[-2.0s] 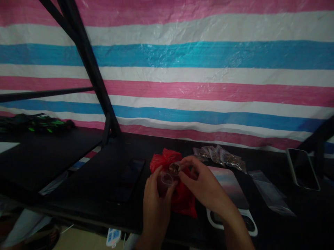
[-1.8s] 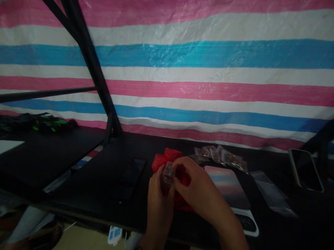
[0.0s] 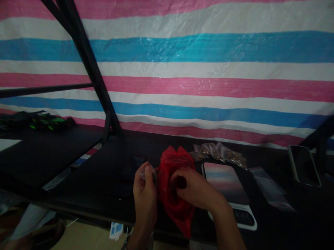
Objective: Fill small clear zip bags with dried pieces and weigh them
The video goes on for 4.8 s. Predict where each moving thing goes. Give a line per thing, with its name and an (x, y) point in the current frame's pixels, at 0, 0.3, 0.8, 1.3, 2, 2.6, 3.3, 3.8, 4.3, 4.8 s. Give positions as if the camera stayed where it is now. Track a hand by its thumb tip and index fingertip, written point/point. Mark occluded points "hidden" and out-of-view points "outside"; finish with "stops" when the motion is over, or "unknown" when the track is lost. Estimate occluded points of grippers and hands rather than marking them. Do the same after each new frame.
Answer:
red plastic bag: (175, 187) (175, 191) (176, 194) (176, 194) (176, 190) (176, 177) (177, 171) (171, 174) (177, 165) (177, 165)
small clear scoop cup: (176, 173) (175, 174) (173, 175) (165, 168) (177, 175) (185, 172) hidden hidden (175, 173) (171, 172)
small clear zip bag: (148, 176) (147, 175) (145, 176) (162, 179) (151, 181) (180, 210) (159, 193) (147, 186) (158, 186) (165, 182)
left hand: (150, 165)/(149, 164) (151, 164)/(148, 164) (154, 169)/(143, 161) (166, 177)/(159, 163) (161, 172)/(149, 164) (185, 207)/(176, 185) (172, 185)/(161, 176) (163, 183)/(152, 173) (167, 183)/(157, 168) (174, 177)/(169, 173)
right hand: (182, 190)/(170, 187) (177, 195)/(168, 190) (177, 176)/(173, 171) (172, 174)/(166, 164) (184, 183)/(175, 178) (189, 176)/(182, 170) (179, 182)/(175, 178) (171, 180)/(171, 180) (178, 172)/(177, 172) (174, 178)/(171, 173)

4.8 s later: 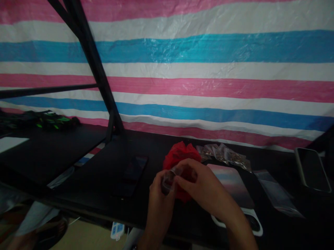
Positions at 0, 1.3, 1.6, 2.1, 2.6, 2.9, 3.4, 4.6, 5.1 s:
small clear scoop cup: (174, 172) (176, 171) (177, 168) (170, 170) (181, 171) (180, 170) stops
small clear zip bag: (168, 183) (163, 182) (164, 182) (167, 183) (165, 181) (164, 180) (165, 189) (227, 183) (226, 183)
left hand: (177, 178)/(172, 173) (173, 174)/(167, 170) (173, 174)/(167, 169) (176, 176)/(169, 166) (173, 174)/(167, 167) (173, 173)/(167, 166) (171, 182)/(159, 164) (198, 189)/(199, 173) (196, 207)/(204, 204)
right hand: (177, 178)/(173, 173) (175, 172)/(174, 173) (181, 167)/(180, 164) (174, 177)/(170, 167) (186, 165)/(183, 162) (188, 162)/(187, 175) (178, 193)/(165, 182) (240, 169)/(233, 173) (247, 167)/(238, 169)

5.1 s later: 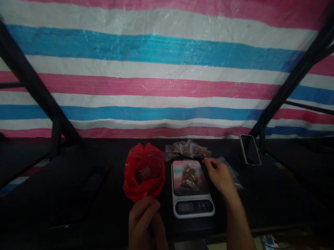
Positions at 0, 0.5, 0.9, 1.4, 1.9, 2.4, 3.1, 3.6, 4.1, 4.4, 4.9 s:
small clear zip bag: (189, 177) (189, 177) (189, 176) (171, 188) (162, 187) (164, 185) (213, 150) stops
small clear zip bag: hidden hidden hidden hidden hidden hidden hidden (226, 171) (199, 183) (172, 195) (142, 207)
left hand: (152, 210)/(158, 205) (153, 209)/(153, 209) (151, 208)/(155, 207) (160, 184)/(164, 179) (150, 180)/(158, 179) (152, 181)/(156, 180) (139, 186)/(141, 177) (131, 188)/(136, 182) (140, 192)/(144, 187) (183, 211)/(168, 185) (148, 203)/(145, 190)
right hand: (204, 158)/(200, 162) (201, 159)/(197, 165) (194, 161)/(193, 166) (168, 168)/(171, 178) (158, 175)/(158, 180) (156, 179)/(155, 182) (214, 148)/(211, 147) (230, 170)/(229, 167) unknown

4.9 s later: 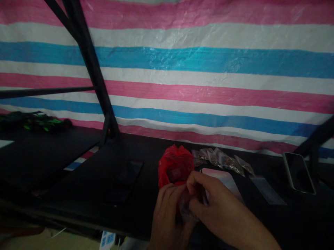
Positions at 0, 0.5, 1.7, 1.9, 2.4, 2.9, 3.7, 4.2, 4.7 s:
red plastic bag: (176, 168) (173, 175) (181, 187) (178, 182) (177, 181) (173, 179) (173, 181) (172, 184) (169, 188)
small clear zip bag: (187, 206) (149, 184) (156, 184) (156, 181) (153, 185) (152, 189) (150, 185) (148, 183) (145, 185)
left hand: (191, 204)/(188, 190) (154, 176)/(152, 174) (165, 182)/(156, 176) (163, 178)/(158, 167) (160, 175)/(158, 171) (159, 174)/(154, 171) (159, 172)/(153, 169) (158, 171)/(151, 168) (159, 178)/(149, 171)
right hand: (196, 201)/(193, 200) (176, 173)/(176, 172) (183, 179)/(180, 172) (183, 178)/(178, 172) (189, 181)/(183, 167) (183, 178)/(181, 167) (176, 180)/(172, 174) (176, 182)/(174, 182) (181, 180)/(179, 175)

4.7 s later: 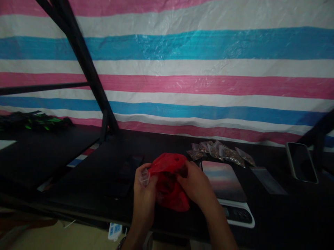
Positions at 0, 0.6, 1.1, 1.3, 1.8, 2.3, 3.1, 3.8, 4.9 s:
red plastic bag: (168, 181) (166, 185) (168, 183) (166, 183) (167, 178) (167, 178) (167, 178) (162, 181) (159, 183)
small clear scoop cup: hidden (176, 173) (178, 171) (176, 171) (172, 169) (164, 172) (178, 164) (173, 180) (172, 170)
small clear zip bag: (145, 178) (142, 177) (144, 175) (140, 178) (161, 181) (162, 180) (150, 178) (137, 181) (137, 184)
left hand: (158, 172)/(149, 165) (158, 171)/(148, 164) (156, 169)/(145, 162) (151, 171)/(135, 164) (162, 179)/(155, 169) (164, 178)/(160, 163) (158, 172)/(148, 161) (154, 179)/(139, 165) (147, 180)/(129, 168)
right hand: (181, 173)/(179, 168) (171, 178)/(168, 175) (179, 168)/(177, 169) (178, 164)/(176, 164) (176, 167)/(174, 167) (168, 178)/(163, 171) (180, 170)/(177, 162) (174, 186)/(168, 183) (173, 170)/(169, 160)

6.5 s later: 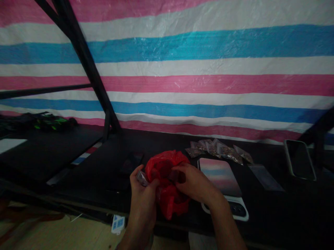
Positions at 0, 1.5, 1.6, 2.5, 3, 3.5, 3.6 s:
red plastic bag: (167, 181) (171, 175) (171, 175) (171, 175) (165, 177) (173, 169) (170, 170)
small clear scoop cup: (176, 176) (157, 169) (156, 170) (156, 170) (175, 169) (180, 172) (177, 176)
small clear zip bag: (142, 179) (154, 180) (154, 181) (155, 181) (134, 179) (161, 207) (152, 201)
left hand: (159, 179)/(143, 166) (159, 178)/(150, 165) (160, 179)/(150, 165) (159, 178)/(149, 165) (143, 175)/(129, 166) (171, 195)/(164, 193) (164, 187)/(153, 187)
right hand: (180, 183)/(169, 180) (161, 178)/(154, 163) (162, 180)/(152, 164) (164, 177)/(155, 159) (178, 174)/(173, 168) (181, 176)/(178, 169) (178, 180)/(174, 178)

